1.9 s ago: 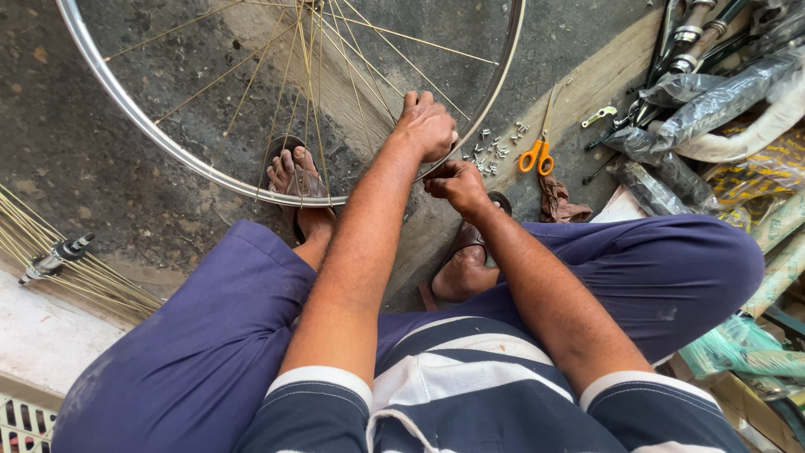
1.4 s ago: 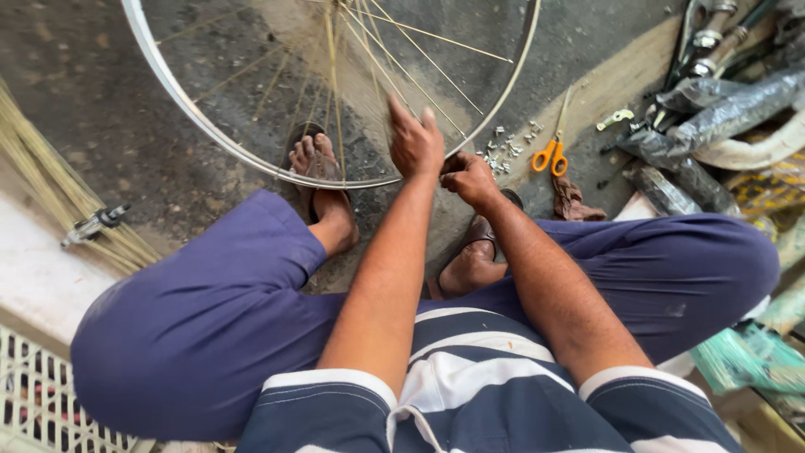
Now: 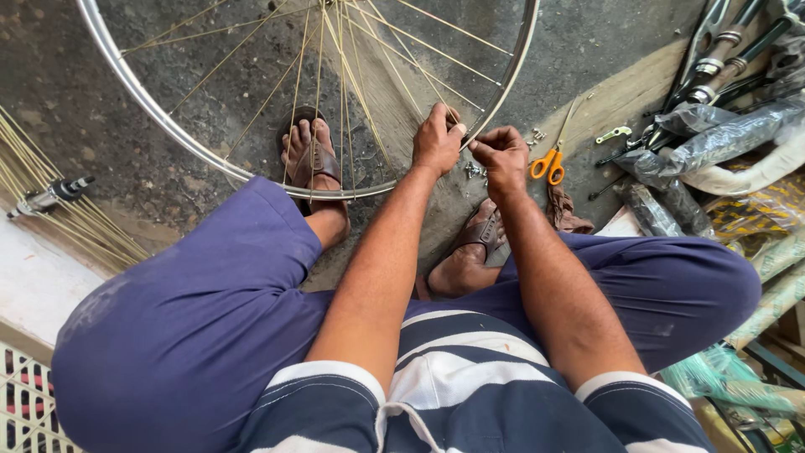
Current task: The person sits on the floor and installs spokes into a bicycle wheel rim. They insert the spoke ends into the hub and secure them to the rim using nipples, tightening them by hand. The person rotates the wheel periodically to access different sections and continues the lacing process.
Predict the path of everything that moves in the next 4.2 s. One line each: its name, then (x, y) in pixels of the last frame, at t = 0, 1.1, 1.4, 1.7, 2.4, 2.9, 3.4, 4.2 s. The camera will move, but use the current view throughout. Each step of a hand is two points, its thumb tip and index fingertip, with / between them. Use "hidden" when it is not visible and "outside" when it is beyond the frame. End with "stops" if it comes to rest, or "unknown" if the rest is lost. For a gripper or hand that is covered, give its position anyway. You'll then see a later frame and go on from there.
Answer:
silver bicycle wheel with brass-colored spokes: (322, 3) (319, 10) (320, 13) (319, 10) (318, 5) outside outside outside
left hand: (461, 125)/(453, 117) (466, 124)/(448, 115) (465, 126)/(446, 114) (466, 122)/(445, 109) (465, 125)/(443, 109) (474, 127)/(455, 101) (466, 127)/(446, 105) (473, 117)/(450, 85)
right hand: (473, 143)/(486, 137) (467, 138)/(470, 133) (478, 141)/(482, 132) (480, 157)/(478, 151) (507, 137)/(510, 132) (505, 145)/(506, 138) (494, 145)/(491, 142) (562, 142)/(557, 129)

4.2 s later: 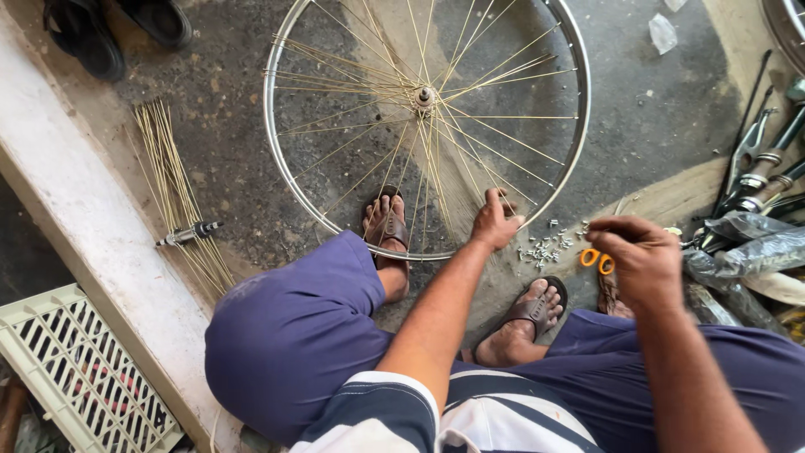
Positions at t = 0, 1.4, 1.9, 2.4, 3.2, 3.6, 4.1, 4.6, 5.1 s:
silver bicycle wheel with brass-colored spokes: (425, 98) (435, 107) (442, 111) (436, 112) (431, 103) (436, 104) (438, 113) (434, 111) (432, 110)
left hand: (523, 216)/(504, 191) (530, 220)/(503, 203) (454, 170)/(428, 152) (425, 164)/(419, 167) (377, 121)/(389, 114) (340, 118)/(347, 114) (351, 124)/(349, 119) (344, 105)/(343, 100) (377, 166)/(357, 163)
right hand: (600, 233)/(595, 223) (582, 221)/(578, 214) (577, 225)/(573, 219) (570, 227)/(566, 221) (563, 228)/(560, 221) (565, 230)/(558, 224) (561, 233)/(558, 229) stops

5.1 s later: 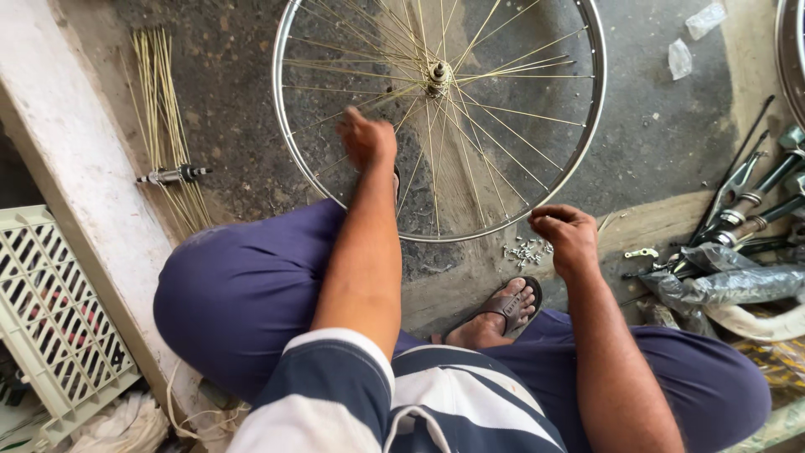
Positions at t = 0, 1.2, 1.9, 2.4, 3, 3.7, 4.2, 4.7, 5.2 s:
silver bicycle wheel with brass-colored spokes: (438, 76) (452, 84) (447, 90) (450, 89) (453, 88) (456, 92) (468, 76) (475, 79) (477, 80)
left hand: (372, 123)/(353, 117) (508, 203)/(497, 194) (508, 205)/(496, 198) (510, 213)/(502, 199) (510, 214)/(493, 197) (512, 215)/(502, 187) (517, 216)/(501, 190) stops
right hand: (540, 218)/(536, 211) (530, 235)/(531, 227) (509, 228)/(523, 228) (508, 224)/(522, 227) (508, 230)/(520, 230) (528, 233)/(530, 232) (513, 232)/(518, 239) (524, 234)/(521, 238) (532, 234)/(530, 235)

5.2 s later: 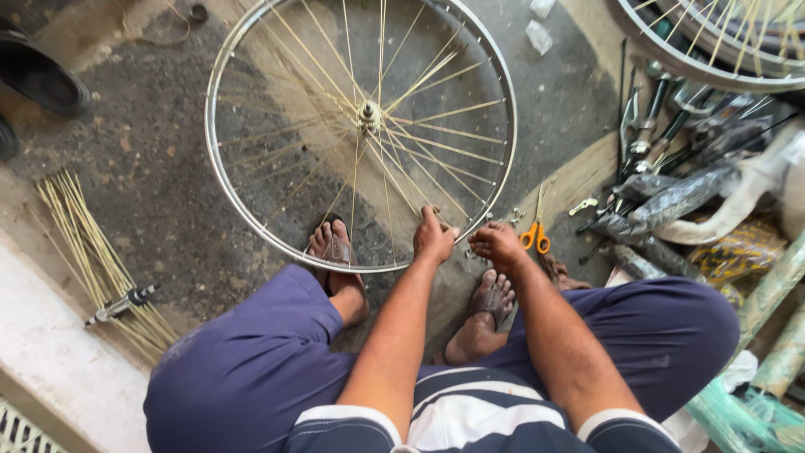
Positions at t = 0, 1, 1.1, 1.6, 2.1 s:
silver bicycle wheel with brass-colored spokes: (367, 116) (357, 124) (350, 134) stops
left hand: (457, 229)/(436, 209) (437, 246)/(429, 238) (446, 241)/(438, 233) (451, 225)/(443, 219) (453, 228)/(444, 222)
right hand: (478, 231)/(477, 233) (481, 213)/(481, 208) (486, 207)/(486, 202) (464, 241)/(471, 235) (460, 243)/(471, 238)

